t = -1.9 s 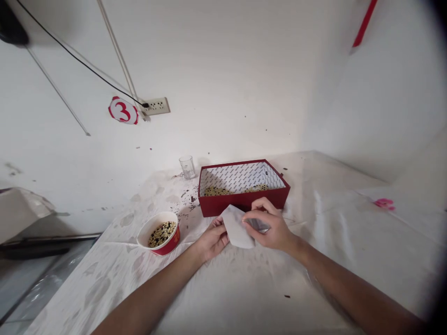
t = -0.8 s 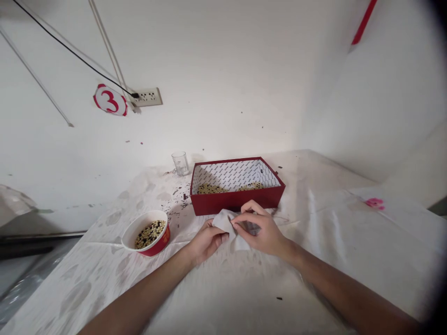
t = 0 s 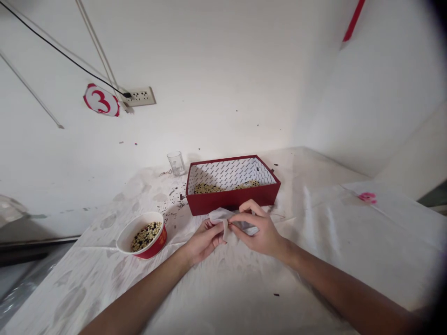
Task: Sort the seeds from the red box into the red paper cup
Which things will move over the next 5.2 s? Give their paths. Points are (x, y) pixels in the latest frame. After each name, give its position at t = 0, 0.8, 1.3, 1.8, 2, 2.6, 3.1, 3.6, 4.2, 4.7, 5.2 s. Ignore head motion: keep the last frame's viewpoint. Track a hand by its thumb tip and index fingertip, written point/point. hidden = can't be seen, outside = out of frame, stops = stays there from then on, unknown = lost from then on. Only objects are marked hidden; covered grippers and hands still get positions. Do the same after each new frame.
white tissue: (223, 221) (227, 228) (228, 224) (230, 229) (230, 230) (228, 228) stops
left hand: (226, 223)/(227, 224) (229, 229)/(230, 229) (231, 230)/(234, 227) (229, 223)/(235, 227) (229, 225)/(232, 227) (228, 224)/(234, 227) (229, 223)/(233, 230) (225, 227)/(227, 221) (228, 229)/(232, 225) (230, 233)/(229, 226) (226, 226)/(228, 222)

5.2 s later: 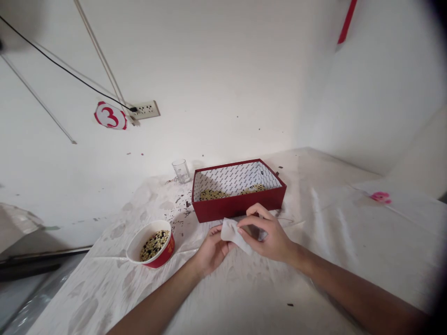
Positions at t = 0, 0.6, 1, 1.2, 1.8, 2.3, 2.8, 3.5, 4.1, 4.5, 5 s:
left hand: (233, 232)/(235, 228) (238, 239)/(239, 235) (238, 237)/(241, 232) (238, 235)/(242, 233) (238, 237)/(239, 234) (238, 235)/(239, 237) (237, 234)/(239, 234) (237, 235)/(239, 232) (239, 234)/(244, 232) (239, 232)/(244, 233) (236, 230)/(240, 231)

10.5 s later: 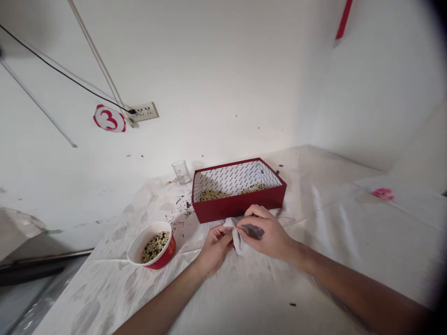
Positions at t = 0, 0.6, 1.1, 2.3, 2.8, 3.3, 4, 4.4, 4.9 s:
white tissue: (235, 235) (236, 234) (236, 237) hidden hidden (229, 244) (229, 235) stops
left hand: (238, 230)/(237, 235) (238, 231)/(239, 235) (239, 232)/(240, 245) unknown
right hand: (242, 229)/(238, 228) (244, 232)/(240, 230) (244, 232)/(240, 229) (210, 238)/(209, 239) (165, 223)/(162, 222) (228, 197)/(224, 194) (231, 203)/(230, 204) (231, 205)/(231, 205) (231, 202)/(227, 203)

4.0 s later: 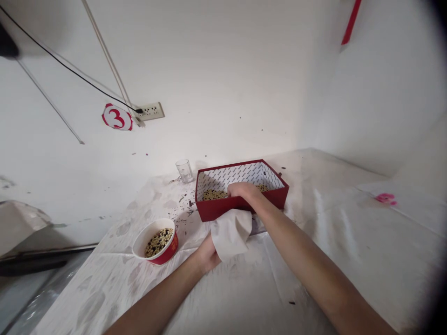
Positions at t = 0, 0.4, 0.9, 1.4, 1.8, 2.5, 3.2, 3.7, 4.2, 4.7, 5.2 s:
white tissue: (230, 234) (231, 234) (233, 235) (232, 231) (232, 231) (230, 228) (229, 232) (227, 229) (225, 230) (227, 223) (227, 226)
left hand: (231, 225)/(236, 221) (238, 237)/(233, 221) (238, 239)/(232, 220) (226, 226)/(232, 218) (224, 225)/(230, 216) (222, 221)/(226, 212) (233, 229)/(229, 221) (233, 229)/(230, 217) (231, 230)/(228, 217) (235, 230)/(232, 224) (232, 226)/(231, 224)
right hand: (234, 202)/(232, 203) (233, 204)/(233, 205) (233, 202)/(230, 203) (233, 204)/(233, 204) (233, 205)/(232, 205) (224, 190)/(223, 191) (240, 221)/(237, 220) (239, 227)/(235, 225) (237, 228)/(233, 224) (240, 223)/(234, 225) (238, 222)/(233, 221)

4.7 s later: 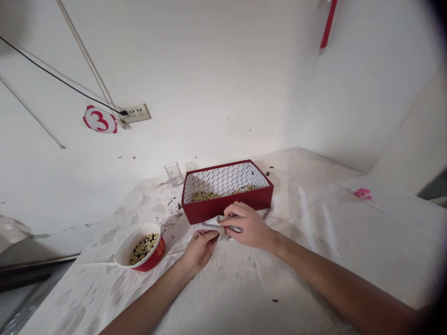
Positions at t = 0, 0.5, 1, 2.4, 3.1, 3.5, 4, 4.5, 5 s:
white tissue: (213, 226) (214, 229) (212, 229) (212, 231) (211, 233) (208, 228) (215, 236) (219, 237) (223, 238)
left hand: (221, 232)/(218, 227) (218, 228)/(217, 226) (219, 233)/(217, 222) (217, 227)/(217, 219) (219, 232)/(217, 220) (221, 236)/(219, 230) (219, 231)/(219, 228) (215, 226)/(219, 224) (226, 243)/(225, 238)
right hand: (226, 225)/(220, 227) (223, 224)/(218, 223) (224, 225)/(218, 223) (223, 223)/(217, 221) (224, 228)/(217, 228) (226, 227)/(221, 230) (216, 222)/(210, 220) (147, 235)/(145, 234) (217, 193)/(217, 190)

